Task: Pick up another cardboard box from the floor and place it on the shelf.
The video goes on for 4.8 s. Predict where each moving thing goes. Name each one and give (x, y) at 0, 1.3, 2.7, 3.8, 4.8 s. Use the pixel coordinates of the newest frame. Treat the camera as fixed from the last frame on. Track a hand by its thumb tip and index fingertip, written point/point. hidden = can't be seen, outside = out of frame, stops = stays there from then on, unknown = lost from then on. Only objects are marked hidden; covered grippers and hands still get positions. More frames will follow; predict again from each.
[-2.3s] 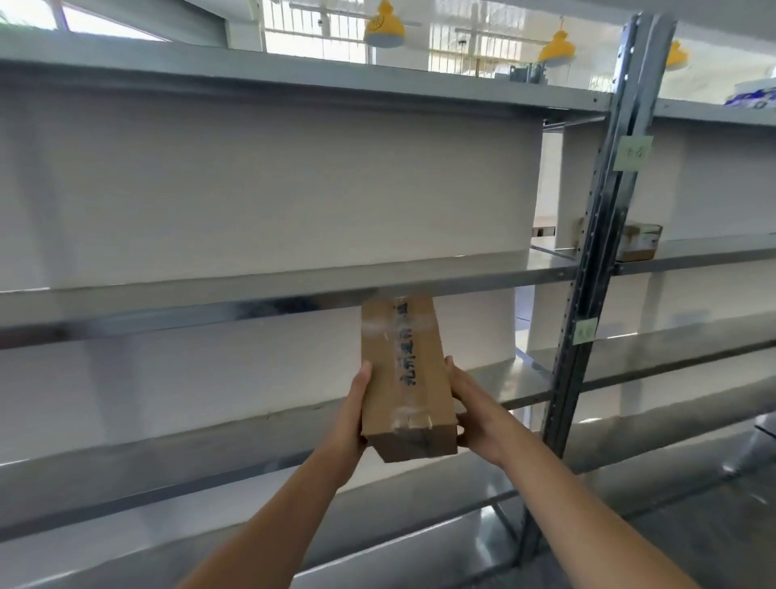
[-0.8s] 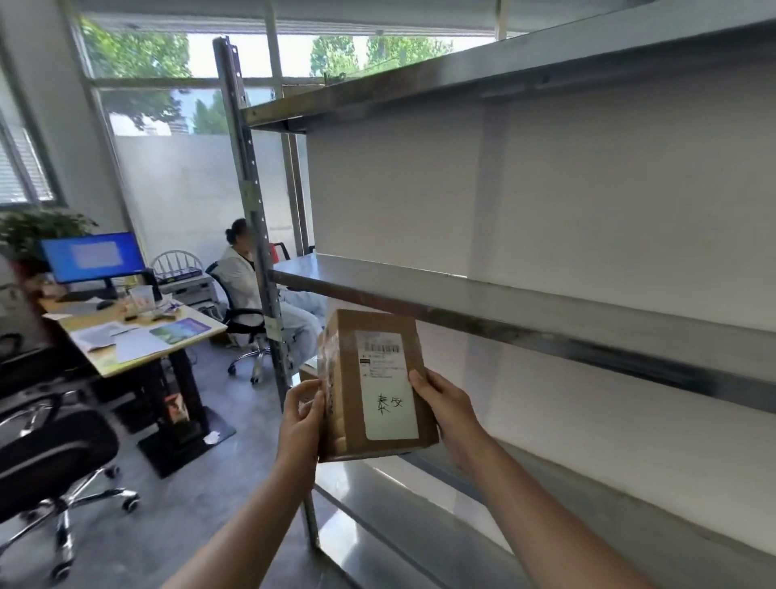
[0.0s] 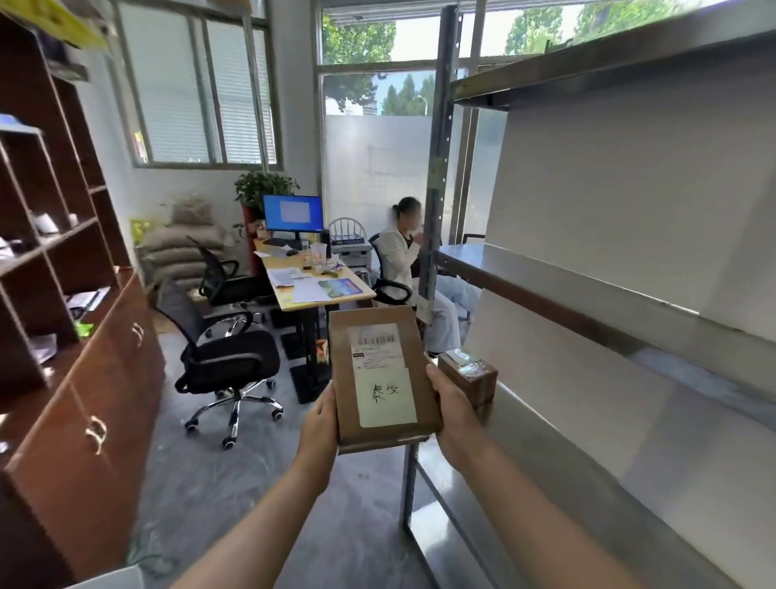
brown cardboard box with shipping label and green note: (383, 378) (269, 317) (306, 280) (373, 233) (390, 232)
left hand: (336, 384)/(356, 384) (232, 316)/(253, 324) (282, 277)/(295, 284) (354, 231)/(365, 227) (373, 219)/(387, 220)
right hand: (428, 369)/(411, 362) (297, 315)/(284, 318) (325, 278)/(318, 279) (385, 231)/(388, 228) (403, 231)/(400, 231)

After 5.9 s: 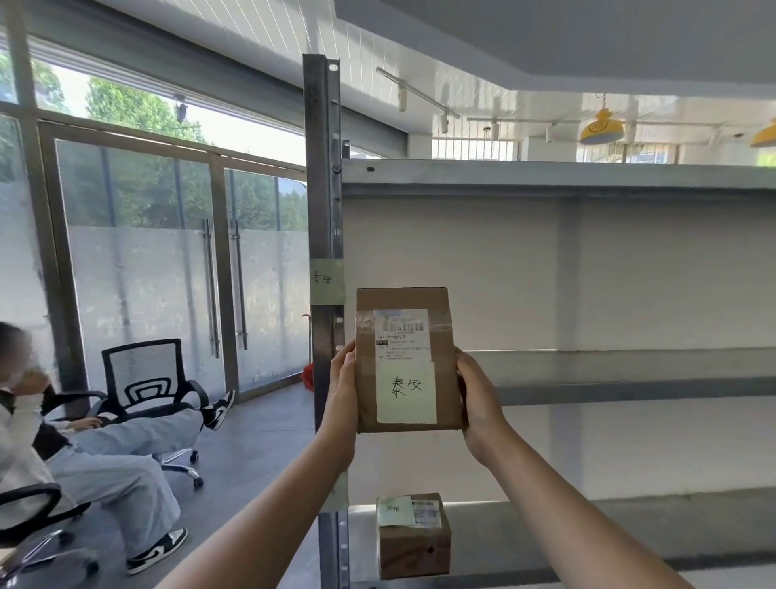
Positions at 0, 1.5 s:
brown cardboard box with shipping label and green note: (407, 359) (422, 350)
left hand: (354, 352)/(362, 345) (385, 334)/(384, 338)
right hand: (448, 350)/(432, 350) (458, 331)/(441, 331)

